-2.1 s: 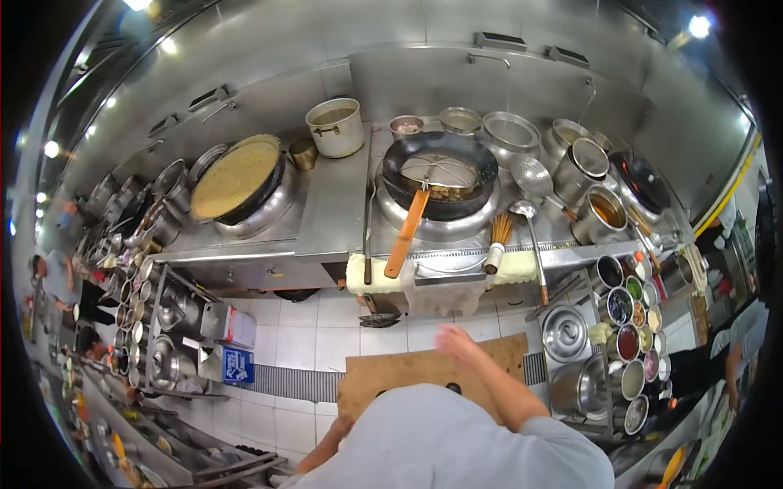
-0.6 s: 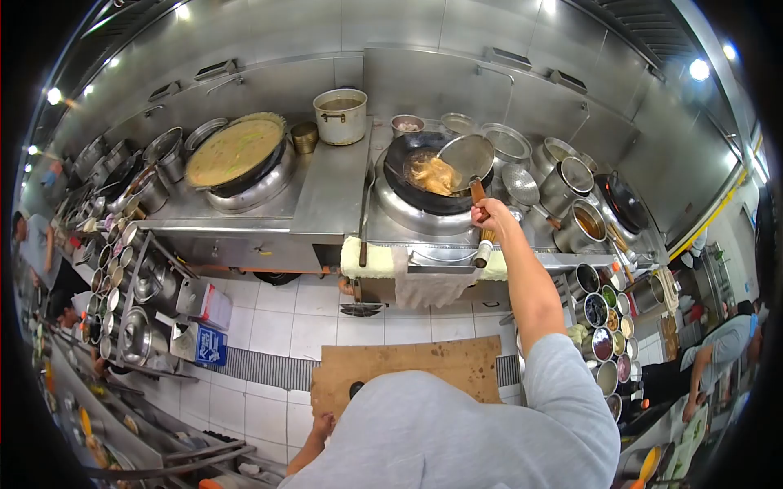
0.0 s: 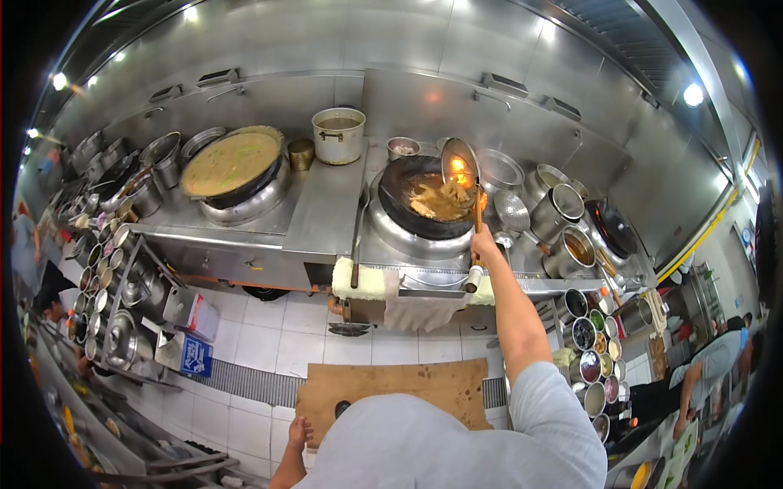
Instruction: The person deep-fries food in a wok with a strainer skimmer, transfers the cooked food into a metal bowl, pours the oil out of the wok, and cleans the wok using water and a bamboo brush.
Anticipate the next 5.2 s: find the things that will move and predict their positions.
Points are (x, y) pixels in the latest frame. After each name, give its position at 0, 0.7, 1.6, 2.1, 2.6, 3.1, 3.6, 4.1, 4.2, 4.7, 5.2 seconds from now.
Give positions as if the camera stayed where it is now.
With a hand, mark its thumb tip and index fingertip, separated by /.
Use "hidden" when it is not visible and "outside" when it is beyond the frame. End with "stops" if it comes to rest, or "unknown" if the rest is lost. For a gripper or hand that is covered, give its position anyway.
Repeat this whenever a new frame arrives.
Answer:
mesh strainer skimmer with wooden handle: (464, 171) (440, 176) (444, 171) (453, 175) (455, 182) (445, 159) (463, 175) (462, 187) (458, 185) (460, 166) (475, 172)
left hand: (305, 416)/(308, 416) (311, 416)/(314, 420) (318, 424)/(318, 424) (319, 429)/(318, 426) (321, 431)/(319, 429) (323, 418)/(324, 416) (322, 436)/(324, 436) (320, 426)/(320, 424) (320, 425)/(320, 423) (319, 418)/(319, 416) (320, 437)/(322, 438)
right hand: (474, 235)/(473, 226) (482, 260)/(483, 239) (471, 240)/(474, 222) (481, 237)/(480, 226) (491, 235)/(490, 228) (494, 233)/(490, 217) (501, 236)/(498, 225) (504, 244)/(501, 235) (503, 247)/(499, 234) (487, 236)/(487, 222) (490, 232)/(491, 218)

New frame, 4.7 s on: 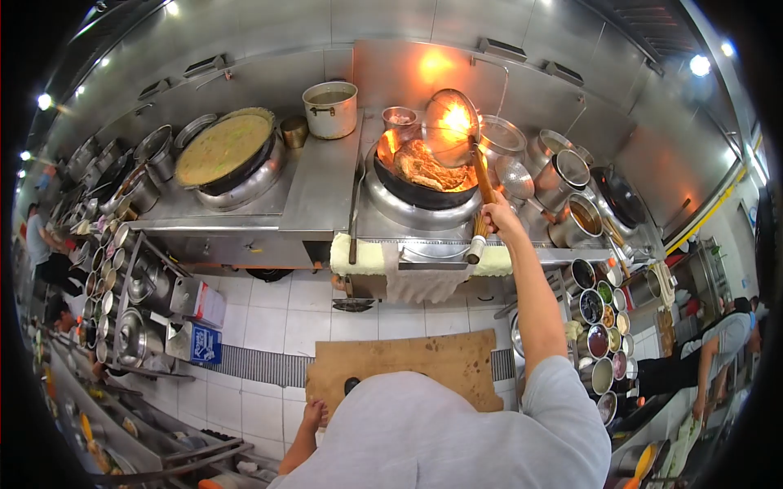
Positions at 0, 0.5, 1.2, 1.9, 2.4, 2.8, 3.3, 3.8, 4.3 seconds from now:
mesh strainer skimmer with wooden handle: (455, 132) (472, 138) (448, 134) (481, 131) (467, 130) (479, 134) (511, 126) (512, 140) (499, 118)
left hand: (324, 399)/(324, 397) (326, 418)/(328, 419) (327, 413)/(326, 413) (330, 400)/(331, 396) (336, 427)/(335, 427) (343, 408)/(343, 407) stops
right hand: (485, 205)/(485, 190) (489, 201)/(490, 185) (490, 185)/(488, 168) (511, 195)/(513, 177) (493, 183)/(492, 175) (501, 192)/(500, 179) (515, 186)/(517, 177) (524, 199)/(525, 189) (519, 193)/(522, 174)

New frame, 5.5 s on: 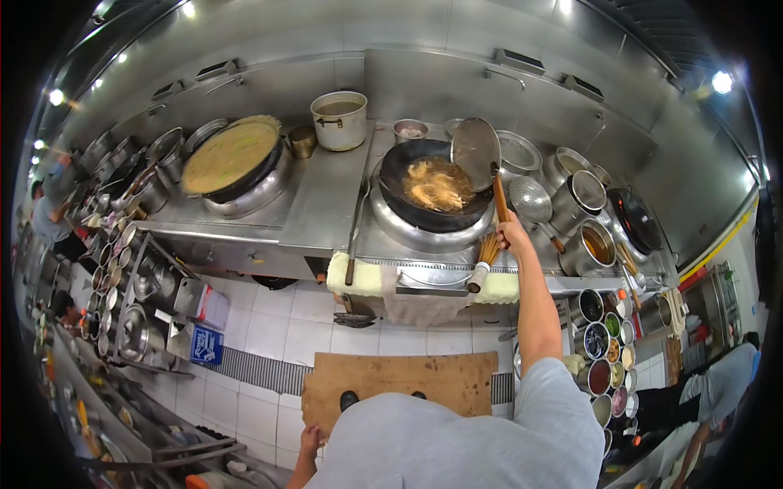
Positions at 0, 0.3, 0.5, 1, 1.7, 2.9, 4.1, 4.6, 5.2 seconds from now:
mesh strainer skimmer with wooden handle: (478, 158) (457, 159) (464, 147) (474, 163) (511, 184) (428, 162) (472, 148) (481, 159) (469, 175)
left hand: (319, 424)/(319, 422) (323, 443)/(324, 443) (321, 438)/(321, 437) (322, 427)/(324, 427) (328, 416)/(328, 417) (292, 385)/(293, 386) (293, 390)/(294, 390) (299, 374)/(297, 377) (301, 391)/(299, 392)
right hand: (499, 223)/(503, 204) (499, 220)/(497, 206) (512, 223)/(511, 201) (493, 226)/(495, 211) (538, 246)/(545, 226) (419, 236)/(430, 214) (454, 220)/(468, 198) (476, 235)/(485, 215) (464, 232)/(470, 216)

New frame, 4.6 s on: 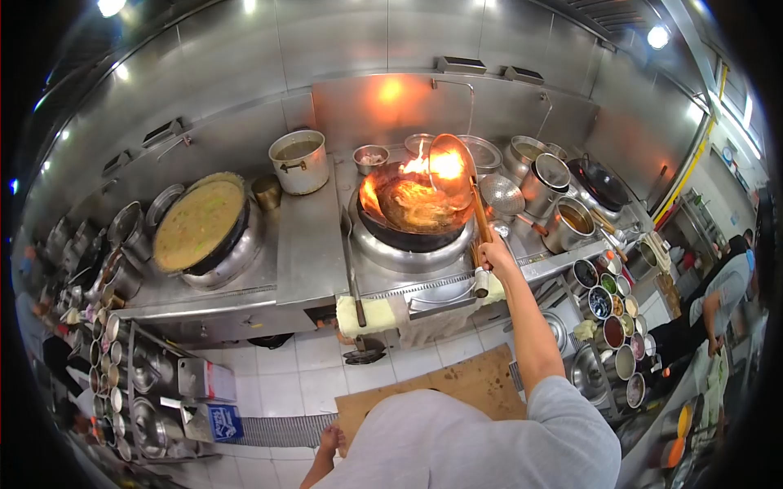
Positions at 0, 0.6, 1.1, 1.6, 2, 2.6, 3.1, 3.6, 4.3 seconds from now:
mesh strainer skimmer with wooden handle: (455, 171) (447, 189) (456, 172) (477, 173) (500, 185) (425, 164) (417, 202) stops
left hand: (342, 426)/(341, 429) (348, 441)/(347, 443) (336, 424)/(338, 424) (351, 432)/(350, 435) (342, 422)/(345, 428) (349, 427)/(349, 427) (347, 450)/(351, 449) (326, 425)/(328, 424) (411, 437)/(409, 440)
right hand: (482, 246)/(483, 225) (469, 246)/(469, 229) (472, 245)/(476, 221) (487, 243)/(492, 226) (510, 246)/(518, 226) (472, 233)/(474, 212) (428, 289)/(435, 261) (456, 366)/(464, 344) outside

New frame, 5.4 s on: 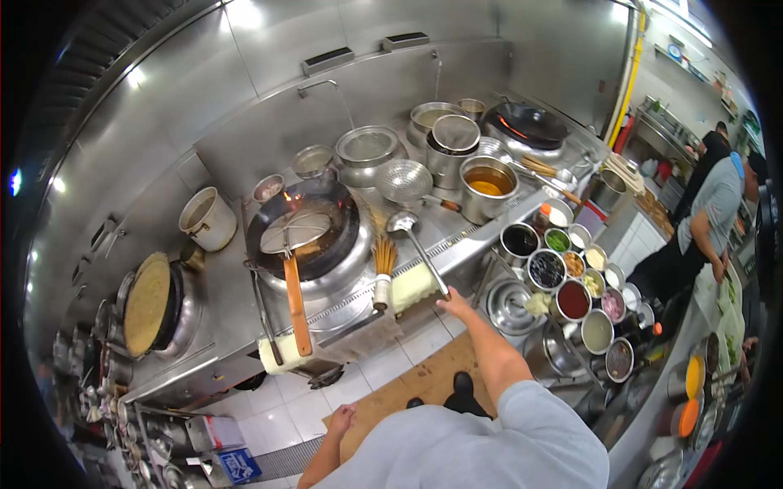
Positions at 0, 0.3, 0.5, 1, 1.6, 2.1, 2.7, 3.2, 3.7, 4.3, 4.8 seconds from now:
long-handled steel ladle: (418, 247) (409, 206) (397, 160) (380, 151) (407, 231) (387, 236) (376, 188) (386, 141) (382, 150) (400, 186) (411, 195)
left hand: (352, 407)/(353, 407) (362, 438)/(362, 438) (380, 432)/(380, 434) (402, 430)/(402, 431) (382, 434)/(386, 436) (381, 455)/(384, 455) (362, 423)/(366, 424) (369, 420)/(373, 420) (382, 431)/(384, 431) (367, 438)/(367, 436) (370, 452)/(372, 453)
right hand: (441, 295)/(451, 281) (423, 246)/(423, 248) (404, 191)/(406, 189) (389, 151)/(390, 153) (421, 229)/(426, 233) (404, 244)/(408, 246) (392, 203)/(393, 206) (391, 163)/(395, 158) (386, 147)/(388, 149) (403, 181)/(407, 183) (417, 235)/(421, 220)

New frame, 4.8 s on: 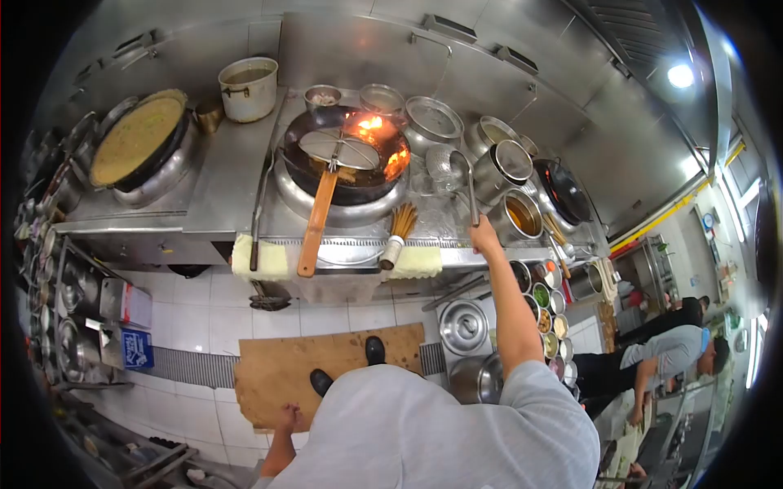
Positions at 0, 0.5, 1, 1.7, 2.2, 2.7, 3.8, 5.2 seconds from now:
long-handled steel ladle: (471, 188) (450, 232) (462, 205) (461, 218) stops
left hand: (295, 400)/(296, 401) (290, 398)/(290, 401) (292, 440)/(292, 440) (292, 428)/(291, 427) (260, 429)/(261, 425) (255, 422)/(254, 418) (267, 378)/(262, 373) (245, 402)/(241, 405)
right hand: (470, 226)/(478, 215) (450, 278)/(459, 265) (456, 250)/(461, 249) (423, 422)/(420, 418) (413, 366)/(417, 353) (389, 293)/(386, 282) (393, 295)/(394, 278) (334, 346)/(334, 346)

